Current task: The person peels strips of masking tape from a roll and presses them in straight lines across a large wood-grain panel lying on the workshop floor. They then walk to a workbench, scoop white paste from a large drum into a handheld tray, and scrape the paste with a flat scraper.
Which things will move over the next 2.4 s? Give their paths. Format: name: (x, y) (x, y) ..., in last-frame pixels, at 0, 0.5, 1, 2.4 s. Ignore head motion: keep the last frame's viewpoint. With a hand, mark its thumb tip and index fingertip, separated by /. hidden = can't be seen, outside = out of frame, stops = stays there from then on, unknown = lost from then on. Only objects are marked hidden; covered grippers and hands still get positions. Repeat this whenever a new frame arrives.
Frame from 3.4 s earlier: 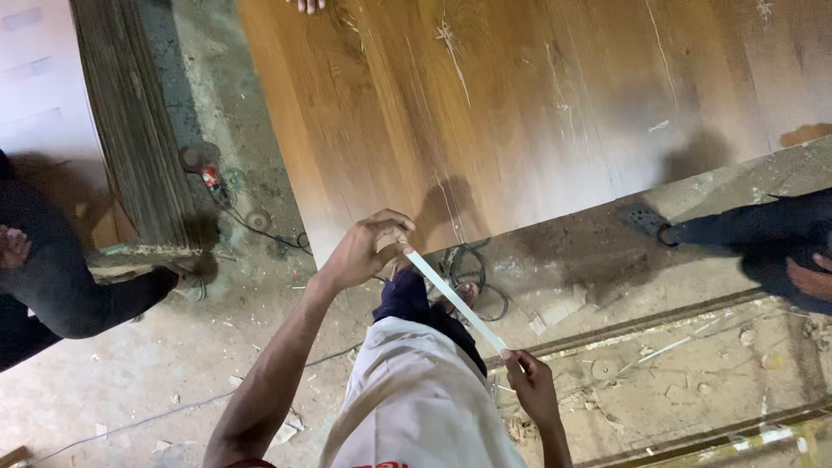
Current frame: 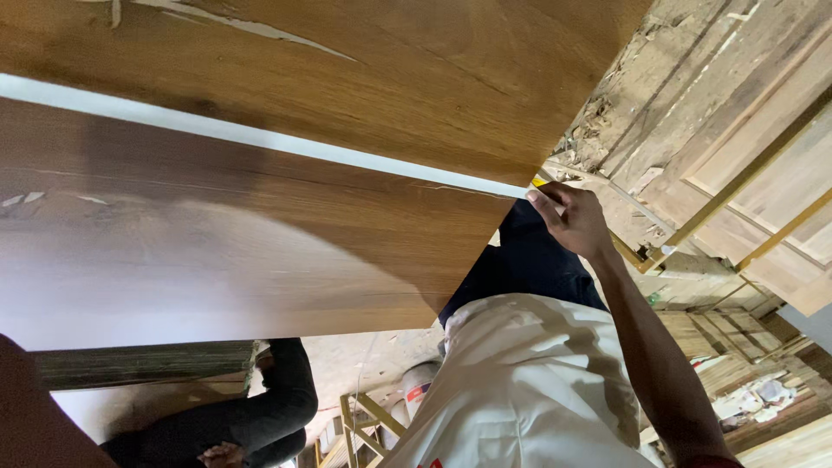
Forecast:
masking tape roll with yellow core: (543, 186) (543, 191) (518, 163) (595, 85)
right hand: (530, 195)/(534, 197) (529, 191)/(535, 200) (497, 157)/(502, 159) (569, 90)/(565, 67)

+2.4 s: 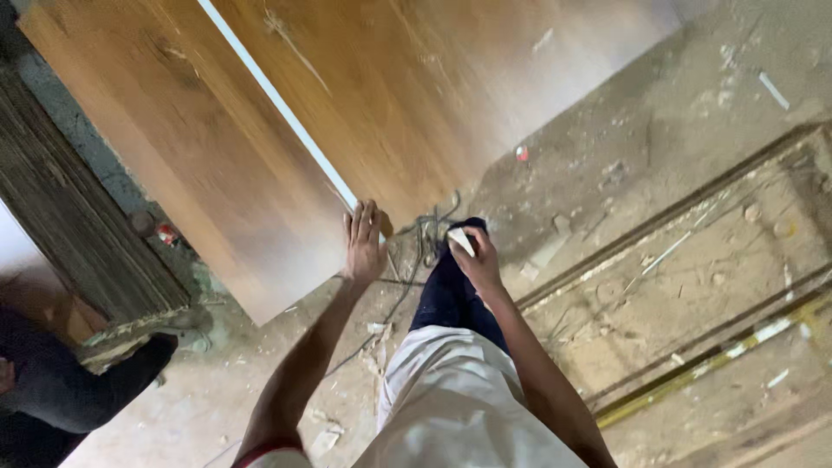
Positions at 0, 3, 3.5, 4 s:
masking tape roll with yellow core: (462, 242) (525, 211) (529, 225) (522, 200)
right hand: (443, 231)/(449, 220) (518, 205)/(518, 224) (518, 213)/(518, 230) (507, 189)/(512, 204)

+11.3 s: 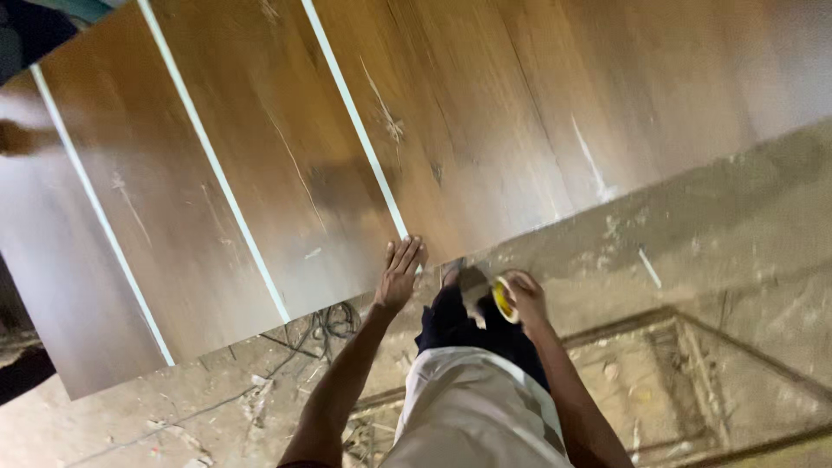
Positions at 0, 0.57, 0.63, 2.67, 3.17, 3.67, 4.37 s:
masking tape roll with yellow core: (504, 300) (551, 212) (549, 200) (567, 288) (566, 285) (563, 273) (571, 224)
left hand: (421, 267)/(425, 234) (538, 219)/(530, 202) (534, 205)/(530, 192) unknown
right hand: (502, 268)/(497, 260) (542, 230)/(541, 191) (542, 217)/(541, 177) (564, 288)/(563, 300) (558, 273)/(555, 291) (555, 260)/(554, 277) (562, 198)/(559, 201)

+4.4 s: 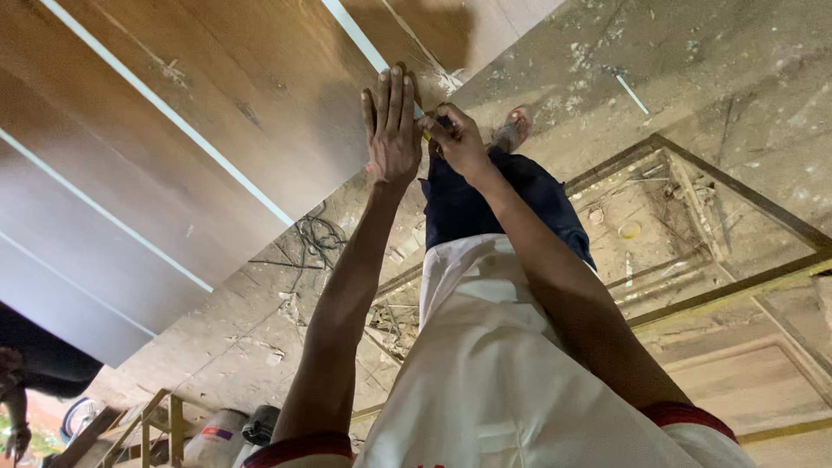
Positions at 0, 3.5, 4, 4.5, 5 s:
masking tape roll with yellow core: (430, 131) (627, 23) (617, 48) outside outside
right hand: (408, 103)/(410, 104) (617, 13)/(614, 45) (608, 29)/(604, 56) outside/(615, 20) outside

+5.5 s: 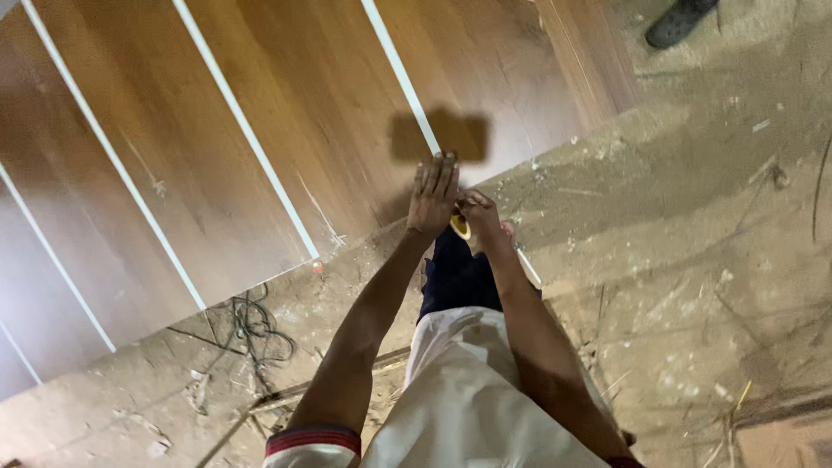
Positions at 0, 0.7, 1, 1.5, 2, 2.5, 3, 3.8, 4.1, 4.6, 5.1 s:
masking tape roll with yellow core: (460, 226) (559, 309) (410, 273) (172, 323) (52, 450) outside outside outside outside outside outside
left hand: (477, 176)/(471, 127) (458, 229)/(446, 188) (316, 308)/(302, 297) (163, 404)/(161, 403) (118, 465)/(126, 466) outside outside outside outside outside outside
right hand: (443, 178)/(434, 173) (535, 259)/(553, 255) (365, 278)/(385, 250) (156, 355)/(158, 337) (40, 467)/(35, 465) (70, 466)/(72, 454) outside outside outside outside outside

